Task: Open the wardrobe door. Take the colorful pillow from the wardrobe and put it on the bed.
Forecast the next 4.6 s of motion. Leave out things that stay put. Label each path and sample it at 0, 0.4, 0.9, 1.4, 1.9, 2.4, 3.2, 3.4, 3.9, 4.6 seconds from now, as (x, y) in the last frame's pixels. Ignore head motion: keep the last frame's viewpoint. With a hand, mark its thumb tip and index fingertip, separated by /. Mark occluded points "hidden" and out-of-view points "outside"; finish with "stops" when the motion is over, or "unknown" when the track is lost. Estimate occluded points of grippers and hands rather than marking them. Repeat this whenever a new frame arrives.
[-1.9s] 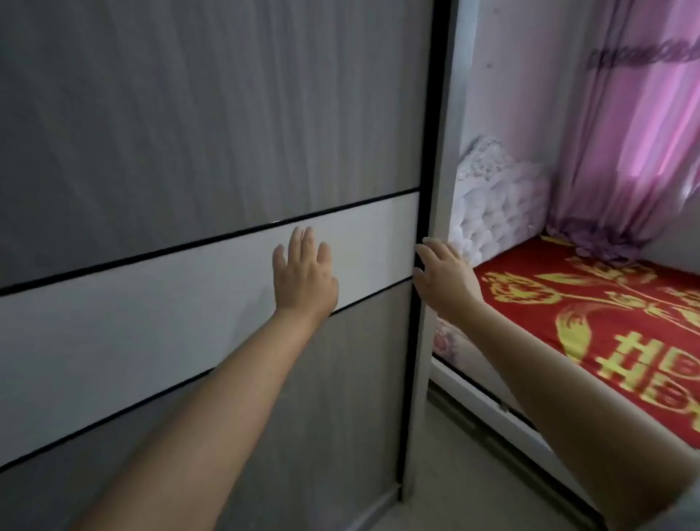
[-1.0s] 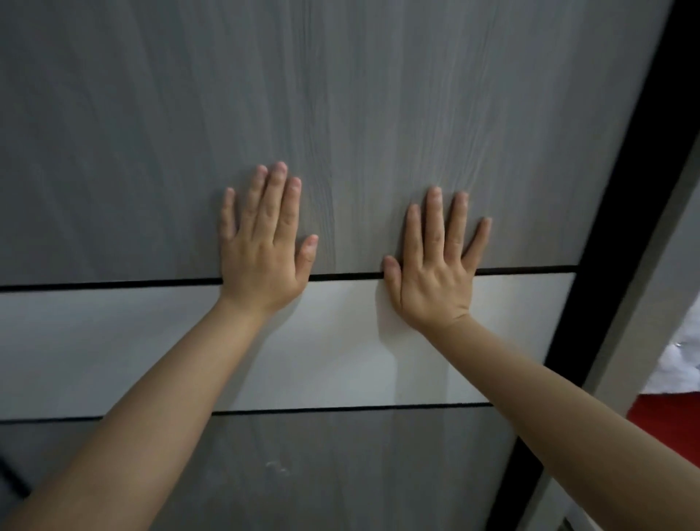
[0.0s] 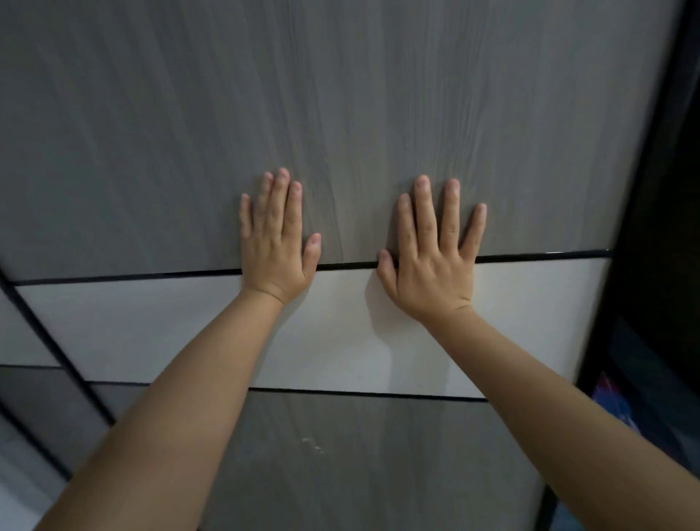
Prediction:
gray sliding wardrobe door with white band: (328, 290) (220, 293) (136, 299) (131, 305) (225, 301) hidden hidden hidden hidden hidden
colorful pillow: (615, 411) (615, 411) (615, 411) (615, 411) (615, 411) (615, 411) (571, 422) (574, 431) (566, 492) hidden
left hand: (314, 227)/(287, 186) (186, 242)/(168, 201) (76, 252)/(53, 215) (61, 271)/(74, 238) (315, 421)/(324, 405) (534, 405)/(532, 397) (598, 416)/(638, 421) (606, 429)/(621, 431) (563, 514)/(575, 511) unknown
right hand: (386, 242)/(413, 191) (242, 250)/(264, 208) (127, 259)/(144, 222) (120, 271)/(137, 234) (395, 496)/(419, 467) (684, 493)/(687, 503) (630, 480)/(629, 471) (619, 491)/(619, 481) outside unknown

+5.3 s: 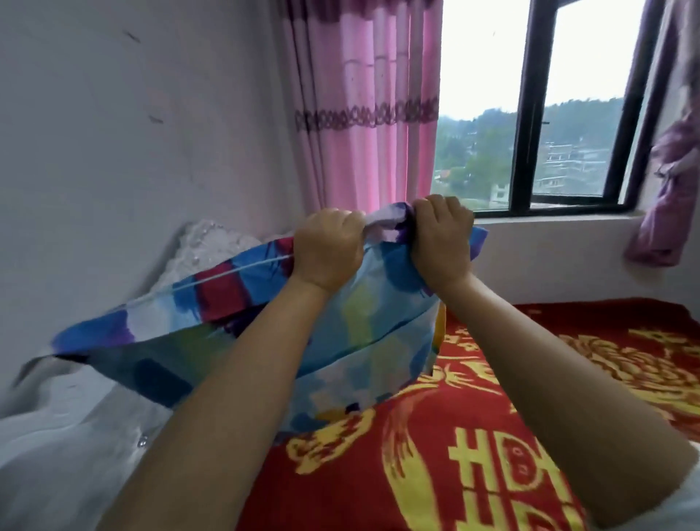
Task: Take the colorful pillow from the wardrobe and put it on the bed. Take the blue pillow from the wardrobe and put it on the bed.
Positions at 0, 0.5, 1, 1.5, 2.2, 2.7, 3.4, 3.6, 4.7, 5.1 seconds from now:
colorful pillow: (301, 328) (331, 416) (324, 431) (335, 445) (340, 346) (347, 332) stops
left hand: (355, 228)/(346, 237) (315, 392)/(316, 390) (280, 451)/(271, 443) (287, 477)/(260, 461) (287, 326)/(273, 319) (297, 370)/(295, 364) (280, 378)/(277, 379) (245, 413)/(239, 412) unknown
right hand: (420, 234)/(419, 226) (392, 413)/(394, 414) (340, 462)/(362, 462) (350, 474)/(369, 475) (354, 320)/(360, 327) (332, 371)/(336, 376) (315, 350)/(313, 349) (281, 379)/(276, 378) unknown

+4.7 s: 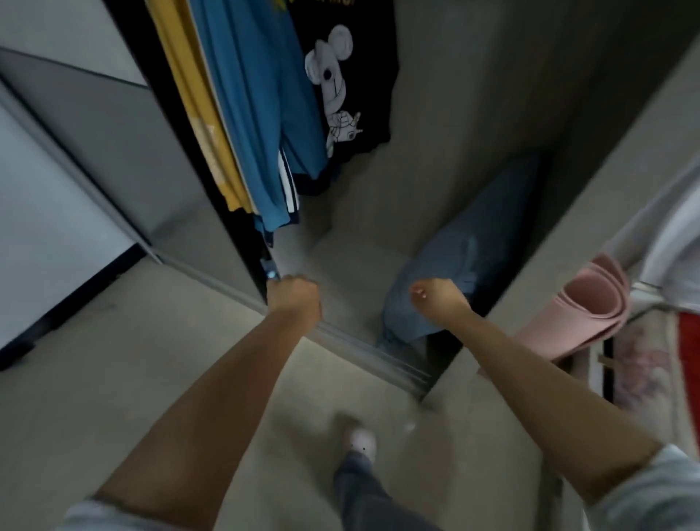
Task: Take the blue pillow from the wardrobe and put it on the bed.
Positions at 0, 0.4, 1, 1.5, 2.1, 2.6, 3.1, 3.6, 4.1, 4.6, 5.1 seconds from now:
blue pillow: (465, 257) (465, 257) (468, 251) (441, 238) (369, 256) (400, 432) outside outside outside outside outside
left hand: (309, 296)/(304, 293) (327, 203)/(326, 202) (409, 183)/(408, 186) (438, 190)/(449, 188) (382, 213)/(388, 212) (519, 382)/(514, 383) unknown
right hand: (421, 294)/(415, 311) (432, 229)/(423, 236) (488, 246)/(511, 257) (427, 240)/(443, 242) (360, 251)/(374, 260) (524, 527)/outside unknown

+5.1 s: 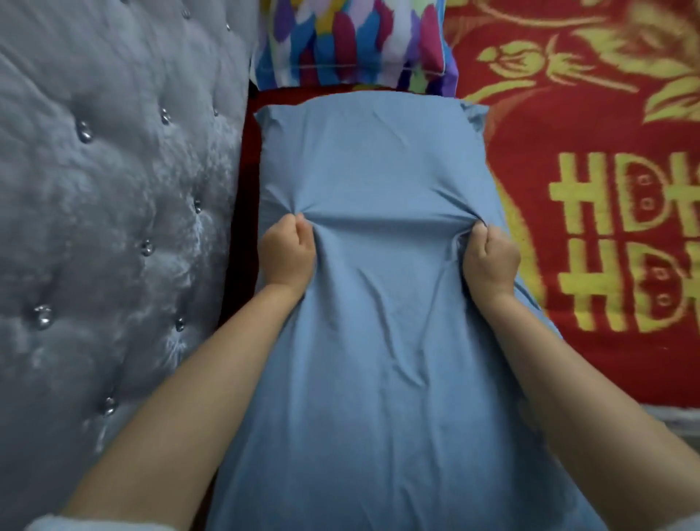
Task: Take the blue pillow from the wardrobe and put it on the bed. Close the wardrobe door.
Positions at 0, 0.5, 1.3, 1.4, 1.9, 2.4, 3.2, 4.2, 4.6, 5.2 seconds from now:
blue pillow: (383, 317) (349, 241) outside stops
left hand: (295, 217)/(294, 245) (287, 242)/(279, 254) outside outside unknown
right hand: (484, 225)/(480, 248) (405, 246)/(408, 253) outside outside unknown

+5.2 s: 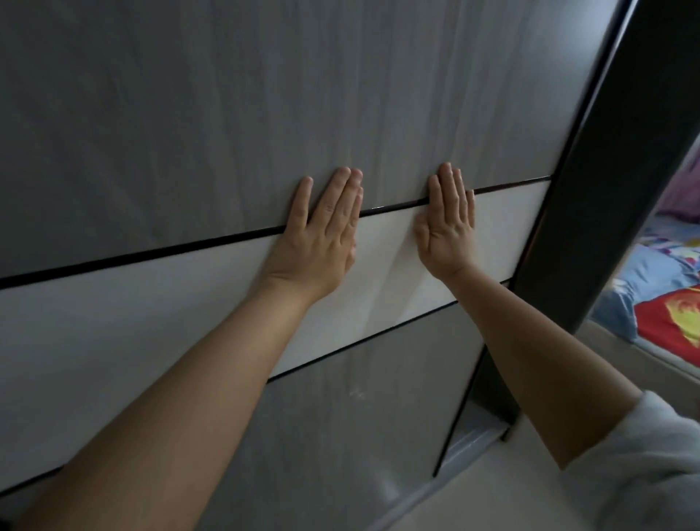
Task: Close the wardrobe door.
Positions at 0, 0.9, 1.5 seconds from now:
gray sliding wardrobe door with white band: (312, 268) (477, 230) (526, 213)
left hand: (351, 232)/(347, 181) (549, 206)/(557, 167) (567, 194)/(571, 159)
right hand: (420, 215)/(431, 183) (578, 184)/(585, 160) (595, 180)/(595, 159)

